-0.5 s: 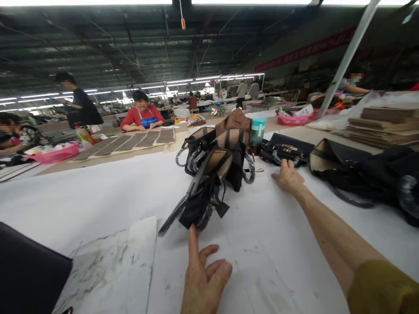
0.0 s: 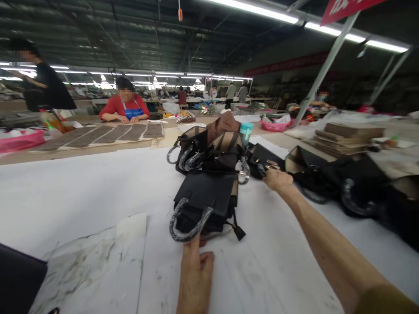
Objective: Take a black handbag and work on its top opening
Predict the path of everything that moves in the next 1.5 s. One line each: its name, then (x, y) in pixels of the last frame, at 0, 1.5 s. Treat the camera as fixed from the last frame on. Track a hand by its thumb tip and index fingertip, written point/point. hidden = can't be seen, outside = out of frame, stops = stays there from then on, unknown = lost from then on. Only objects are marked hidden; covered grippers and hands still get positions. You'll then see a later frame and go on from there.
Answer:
black handbag with wrapped handles: (206, 199) (151, 179)
black handbag with wrapped handles: (265, 160) (192, 259)
left hand: (208, 253)/(202, 230) (146, 218)/(149, 203)
right hand: (265, 182)/(267, 182) outside

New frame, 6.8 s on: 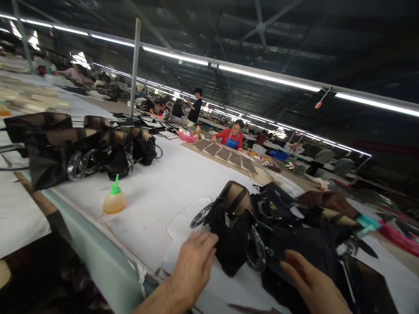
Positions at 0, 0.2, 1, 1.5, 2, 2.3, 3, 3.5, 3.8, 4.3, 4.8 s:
black handbag with tan inner rim: (232, 229) (232, 229) (225, 225) (215, 223) (221, 227) (222, 246) (210, 234) (212, 232) (213, 233) stops
left hand: (213, 254)/(221, 246) (201, 221)/(207, 206) (202, 250)/(197, 253) (192, 243)/(187, 248) (185, 234)/(181, 228) (173, 286)/(171, 265) (198, 223)/(205, 191) (182, 205)/(193, 181) (198, 204)/(213, 191) (214, 219)/(212, 214) (216, 208)/(213, 209)
right hand: (290, 265)/(291, 257) (248, 254)/(247, 256) unknown

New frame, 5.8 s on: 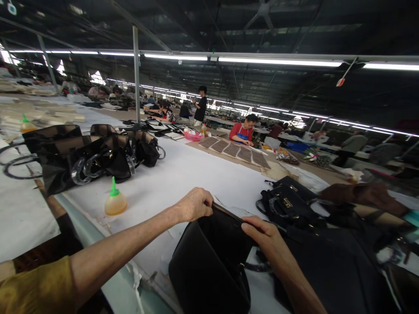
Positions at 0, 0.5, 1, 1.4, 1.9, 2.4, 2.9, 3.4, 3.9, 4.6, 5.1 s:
left hand: (212, 212)/(209, 214) (214, 214)/(210, 214) (207, 212)/(209, 213) (209, 211)/(210, 214) (208, 212)/(210, 214) (214, 222)/(198, 184) (175, 201)/(192, 202) (196, 213)/(202, 208) (197, 209)/(204, 208) (196, 209)/(200, 205) (196, 208)/(201, 207)
right hand: (245, 223)/(240, 221) (244, 224)/(241, 227) (243, 225)/(241, 229) (243, 226)/(241, 230) (218, 218)/(219, 221) (215, 204)/(219, 205) (223, 215)/(228, 225) (228, 224)/(229, 225) (222, 216)/(222, 212) (217, 211)/(221, 217) (215, 210)/(218, 213)

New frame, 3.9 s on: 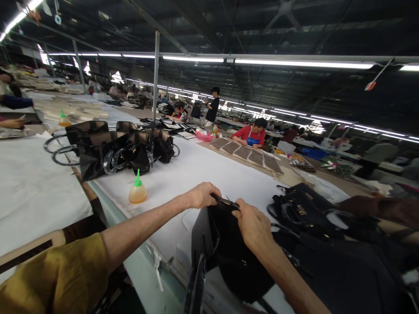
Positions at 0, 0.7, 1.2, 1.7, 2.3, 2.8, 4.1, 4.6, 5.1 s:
black handbag with tan inner rim: (230, 251) (230, 249) (231, 251) (232, 252) (234, 245) (223, 230) (229, 230) stops
left hand: (215, 204)/(221, 204) (213, 204)/(217, 202) (214, 203)/(218, 203) (213, 203)/(217, 203) (209, 188)/(209, 182) (200, 217)/(205, 207) (211, 202)/(211, 203) (210, 203)/(212, 202) (218, 205)/(217, 204)
right hand: (237, 213)/(237, 209) (233, 209)/(236, 214) (231, 207)/(233, 210) (221, 203)/(228, 213) (225, 198)/(230, 203) (246, 206)/(251, 213) (254, 216)/(260, 225) stops

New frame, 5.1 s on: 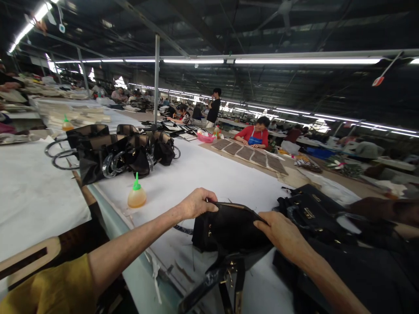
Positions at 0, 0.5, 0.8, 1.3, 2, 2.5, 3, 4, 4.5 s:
left hand: (218, 210)/(218, 209) (217, 209)/(217, 211) (211, 211)/(211, 213) (230, 211)/(227, 211) (233, 210)/(230, 214) (232, 209)/(230, 213) (230, 207)/(227, 211) (219, 219)/(214, 212) (218, 211)/(214, 216)
right hand: (258, 222)/(265, 232) (260, 223)/(266, 233) (254, 222)/(259, 231) (254, 220)/(259, 231) (244, 213)/(247, 218) (241, 209)/(244, 214) unknown

